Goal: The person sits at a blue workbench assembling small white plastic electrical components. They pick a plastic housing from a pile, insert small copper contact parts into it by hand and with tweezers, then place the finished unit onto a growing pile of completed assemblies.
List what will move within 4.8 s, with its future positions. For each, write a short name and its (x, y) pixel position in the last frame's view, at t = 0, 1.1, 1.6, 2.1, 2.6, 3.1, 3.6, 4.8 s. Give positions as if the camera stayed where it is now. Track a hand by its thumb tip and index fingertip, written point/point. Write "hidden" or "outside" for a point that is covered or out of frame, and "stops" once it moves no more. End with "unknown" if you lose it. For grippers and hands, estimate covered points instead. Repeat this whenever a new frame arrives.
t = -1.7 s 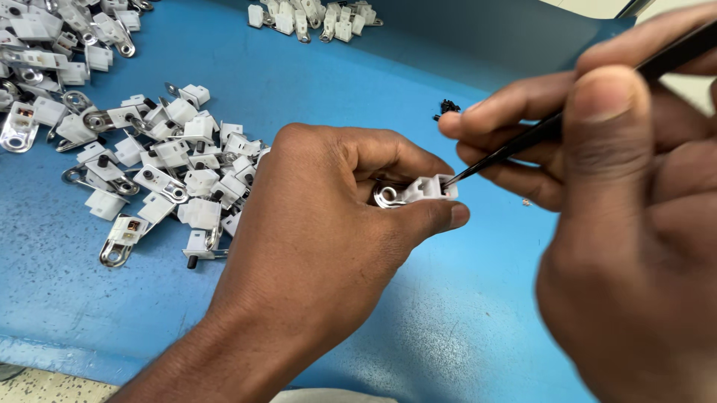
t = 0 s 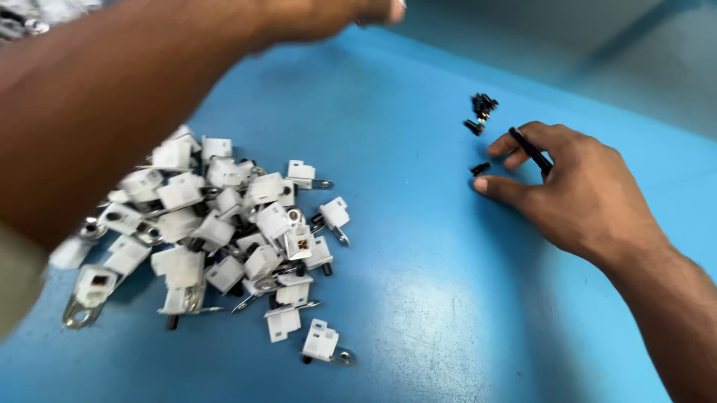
black tweezers: (531, 151) (651, 291) outside outside outside (521, 112) (533, 191) outside
white plastic housing with metal tab: hidden (461, 251) (457, 262) (467, 263) (468, 271) (165, 146) hidden hidden
black plunger with copper contact: (481, 169) (491, 217) (487, 256) (497, 255) (310, 188) (181, 142) hidden hidden
black plunger with copper contact: (474, 128) (474, 128) (474, 128) (474, 128) (474, 128) (474, 122) (463, 180) (584, 264)
left hand: (383, 35)/(357, 24) (497, 271)/(465, 256) (486, 293)/(463, 275) (490, 295)/(459, 300) (485, 311)/(462, 287) (196, 162)/(180, 117) (373, 47)/(356, 33) (523, 273)/(507, 238)
right hand: (479, 190)/(497, 169) (537, 257)/(525, 221) outside unknown

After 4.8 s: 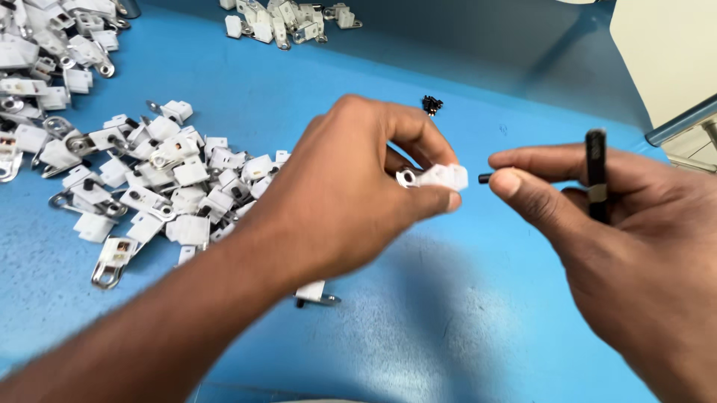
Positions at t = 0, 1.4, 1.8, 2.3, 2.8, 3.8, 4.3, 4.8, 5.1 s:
black tweezers: (597, 190) (639, 199) (714, 203) (640, 195) (430, 174) (571, 187) (598, 187) (472, 187) (467, 182)
white plastic housing with metal tab: (438, 177) (537, 270) (570, 274) (496, 269) (319, 246) (432, 249) (452, 258) (395, 234) (383, 236)
black plunger with copper contact: (486, 178) (519, 239) (543, 234) (499, 233) (384, 224) (468, 226) (473, 234) hidden hidden
left hand: (454, 200)/(444, 183) (572, 300)/(534, 280) (612, 303)/(568, 287) (528, 303)/(501, 286) (340, 283)/(347, 244) (476, 295)/(457, 270) (491, 301)/(471, 276) (419, 269)/(418, 249) (401, 263)/(397, 243)
right hand: (513, 185)/(513, 166) (709, 124)/(650, 133) outside/(669, 146) outside/(620, 88) (515, 58)/(432, 115) outside/(557, 153) outside/(566, 138) (556, 78)/(453, 153) (556, 115)/(508, 114)

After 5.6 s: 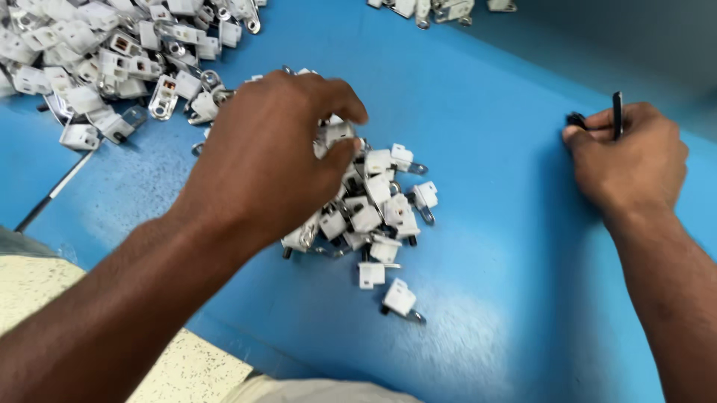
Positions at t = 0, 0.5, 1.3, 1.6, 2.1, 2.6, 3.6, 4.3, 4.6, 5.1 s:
black tweezers: (617, 119) (628, 137) (626, 148) (582, 211) (606, 203) (671, 299) outside (696, 202) (619, 104) (565, 187)
white plastic housing with metal tab: hidden hidden (523, 136) (482, 309) (533, 330) (525, 289) (581, 294) (452, 218) (362, 162) hidden
black plunger with copper contact: hidden (576, 141) (543, 194) (529, 216) (537, 230) (550, 255) (591, 290) hidden hidden hidden
black plunger with copper contact: hidden hidden hidden (575, 131) (575, 131) (575, 131) (575, 131) (575, 131) (571, 120) (534, 198)
left hand: (344, 148)/(350, 122) (464, 55)/(465, 43) (507, 165)/(501, 152) (496, 339)/(481, 320) (546, 371)/(520, 334) (537, 333)/(522, 305) (587, 343)/(563, 309) (474, 243)/(457, 203) (360, 178)/(345, 161) (469, 75)/(457, 56)
right hand: (571, 134)/(593, 133) (575, 153)/(596, 160) (567, 164)/(576, 167) (533, 215)/(546, 219) (543, 200)/(543, 198) (573, 296)/(584, 261) outside outside (587, 126)/(603, 127) (532, 208)/(537, 201)

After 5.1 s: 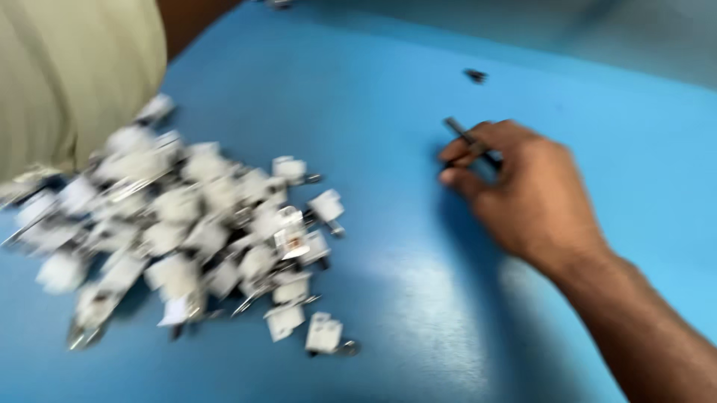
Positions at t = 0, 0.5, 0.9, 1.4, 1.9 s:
black tweezers: (474, 146) (478, 167) (711, 191) (635, 237) (697, 237)
white plastic housing with metal tab: hidden hidden (454, 249) (438, 297) (444, 316)
black plunger with copper contact: (448, 165) (447, 179) (536, 201) (472, 304) (482, 329)
left hand: (347, 49)/(330, 29) (421, 3)/outside (508, 302)/(466, 255) (497, 367)/(463, 296) (503, 387)/(473, 332)
right hand: (449, 176)/(453, 166) (437, 193)/(452, 178) (564, 203)/(532, 196) (533, 262)/(510, 222) unknown

